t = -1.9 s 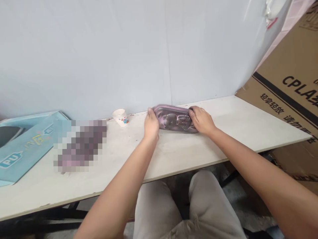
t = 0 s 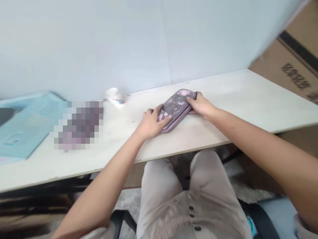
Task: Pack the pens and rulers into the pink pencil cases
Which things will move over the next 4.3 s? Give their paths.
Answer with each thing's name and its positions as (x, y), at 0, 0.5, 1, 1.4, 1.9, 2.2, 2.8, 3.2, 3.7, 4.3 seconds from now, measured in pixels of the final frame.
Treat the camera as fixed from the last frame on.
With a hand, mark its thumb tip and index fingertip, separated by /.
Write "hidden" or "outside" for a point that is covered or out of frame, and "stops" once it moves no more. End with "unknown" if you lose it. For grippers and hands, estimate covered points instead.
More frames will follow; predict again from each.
pink embossed pencil case: (176, 110) (113, 122) (106, 113) stops
pink embossed pencil case: (80, 125) (80, 125) (76, 137) (56, 123) (149, 128) (173, 74) (150, 88) (176, 94) (193, 103) (209, 79)
bunch of pens and rulers: hidden hidden hidden hidden hidden hidden hidden hidden (223, 82) outside
left hand: (171, 117)/(162, 105) (115, 142)/(103, 122) (71, 124)/(73, 135) (43, 107)/(62, 105) (161, 115)/(161, 113) (172, 55)/(167, 73) (129, 89)/(144, 84) unknown
right hand: (186, 97)/(190, 93) (119, 114)/(124, 107) (76, 139)/(88, 132) (68, 91)/(73, 93) (182, 105)/(180, 108) (229, 32)/(218, 44) (169, 117)/(167, 119) (183, 91)/(182, 84) (217, 104)/(213, 98) (230, 76)/(226, 58)

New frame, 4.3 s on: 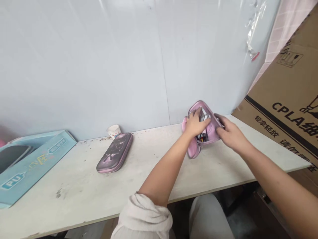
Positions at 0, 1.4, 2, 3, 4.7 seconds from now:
pink embossed pencil case: (201, 127) hidden (173, 123) (218, 149) (183, 139)
bunch of pens and rulers: (203, 125) (143, 154) (143, 154) (143, 154) (153, 148)
left hand: (209, 121)/(201, 109) (182, 126)/(186, 127) (165, 122)/(171, 120) (203, 135)/(209, 138) (153, 131)/(153, 131)

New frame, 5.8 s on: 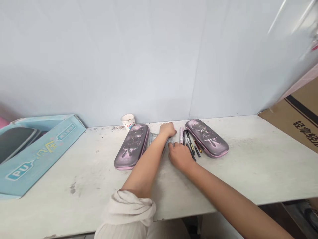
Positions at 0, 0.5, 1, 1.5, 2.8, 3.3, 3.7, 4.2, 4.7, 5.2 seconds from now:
bunch of pens and rulers: (181, 141) (183, 147) (183, 147) (183, 147) (183, 147) (183, 147) (183, 147) (183, 147) (183, 147) (177, 147)
pale pink pen: hidden (185, 130) (186, 144) (190, 145) (188, 142) (189, 143) (197, 137) (192, 140) (187, 142) (183, 147)
left hand: (176, 132)/(174, 128) (175, 125)/(171, 125) (186, 148)/(185, 147) (187, 148)/(185, 155) (181, 145)/(181, 145) (182, 146)/(182, 146) (170, 141)/(172, 138) (180, 144)/(181, 146) (181, 146)/(182, 144) (184, 140)/(182, 139)
right hand: (173, 151)/(171, 148) (196, 134)/(193, 130) (196, 140)/(192, 142) (199, 144)/(195, 144) (199, 140)/(196, 140) (198, 141)/(196, 140) (202, 139)/(199, 137) (201, 140)/(197, 138) (199, 140)/(199, 142) (187, 147)/(191, 150)

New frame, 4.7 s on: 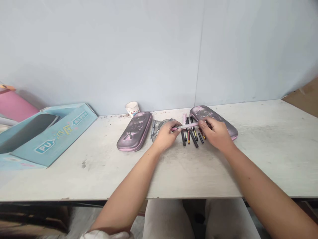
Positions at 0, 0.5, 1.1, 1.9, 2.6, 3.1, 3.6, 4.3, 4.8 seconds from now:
pink embossed pencil case: (135, 131) (135, 131) (134, 133) (171, 173) hidden (228, 119) (280, 114) (282, 129) outside
pink embossed pencil case: (215, 121) (215, 121) (194, 126) (191, 119) stops
bunch of pens and rulers: (179, 131) (175, 132) (165, 128) stops
pale pink pen: (187, 126) (183, 133) (165, 136) hidden hidden hidden hidden hidden hidden
left hand: (180, 130)/(182, 129) (184, 125)/(183, 124) (141, 127)/(132, 131) (174, 158)/(180, 141) unknown
right hand: (199, 123)/(199, 127) (186, 131)/(192, 135) (194, 129)/(198, 123) (210, 133)/(191, 134) unknown

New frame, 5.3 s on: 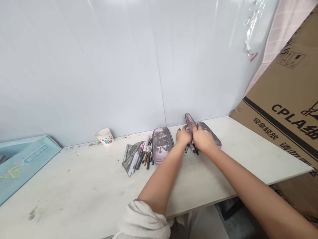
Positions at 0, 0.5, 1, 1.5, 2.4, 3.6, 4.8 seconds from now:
pink embossed pencil case: (201, 131) (234, 107) (203, 121) (194, 121) (224, 120) (232, 137) (232, 137)
bunch of pens and rulers: (192, 145) (203, 142) (213, 150) (213, 150) (213, 150) (196, 137) (192, 141)
left hand: (192, 132)/(187, 125) (197, 131)/(196, 127) (190, 115)/(197, 116) (180, 117)/(182, 119) (217, 115)/(209, 114) (184, 116)/(186, 116) (188, 135)/(192, 133)
right hand: (196, 133)/(193, 124) (261, 112)/(260, 96) (229, 121)/(212, 126) (208, 141)/(209, 151) (232, 122)/(237, 110) (188, 146)/(190, 144) (198, 138)/(199, 142)

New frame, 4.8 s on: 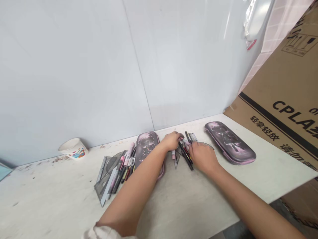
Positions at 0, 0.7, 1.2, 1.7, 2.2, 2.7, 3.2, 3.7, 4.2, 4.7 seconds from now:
pale pink pen: hidden (193, 136) (192, 137) (194, 137) (192, 138) (200, 136) (203, 135) (196, 138) (191, 136) (192, 137)
left hand: (180, 141)/(185, 138) (185, 136)/(185, 139) (185, 136)/(184, 139) (185, 137)/(184, 139) (186, 138)/(185, 139) (181, 136)/(180, 138) (177, 134)/(178, 132) (186, 138)/(183, 144) (183, 139)/(183, 137) (182, 139)/(183, 137)
right hand: (192, 146)/(194, 149) (201, 138)/(198, 135) (201, 138)/(199, 137) (201, 139)/(200, 137) (201, 138)/(201, 138) (207, 137)/(205, 135) (209, 137)/(206, 134) (204, 137)/(203, 137) (202, 139)/(201, 141) (201, 140)/(201, 139)

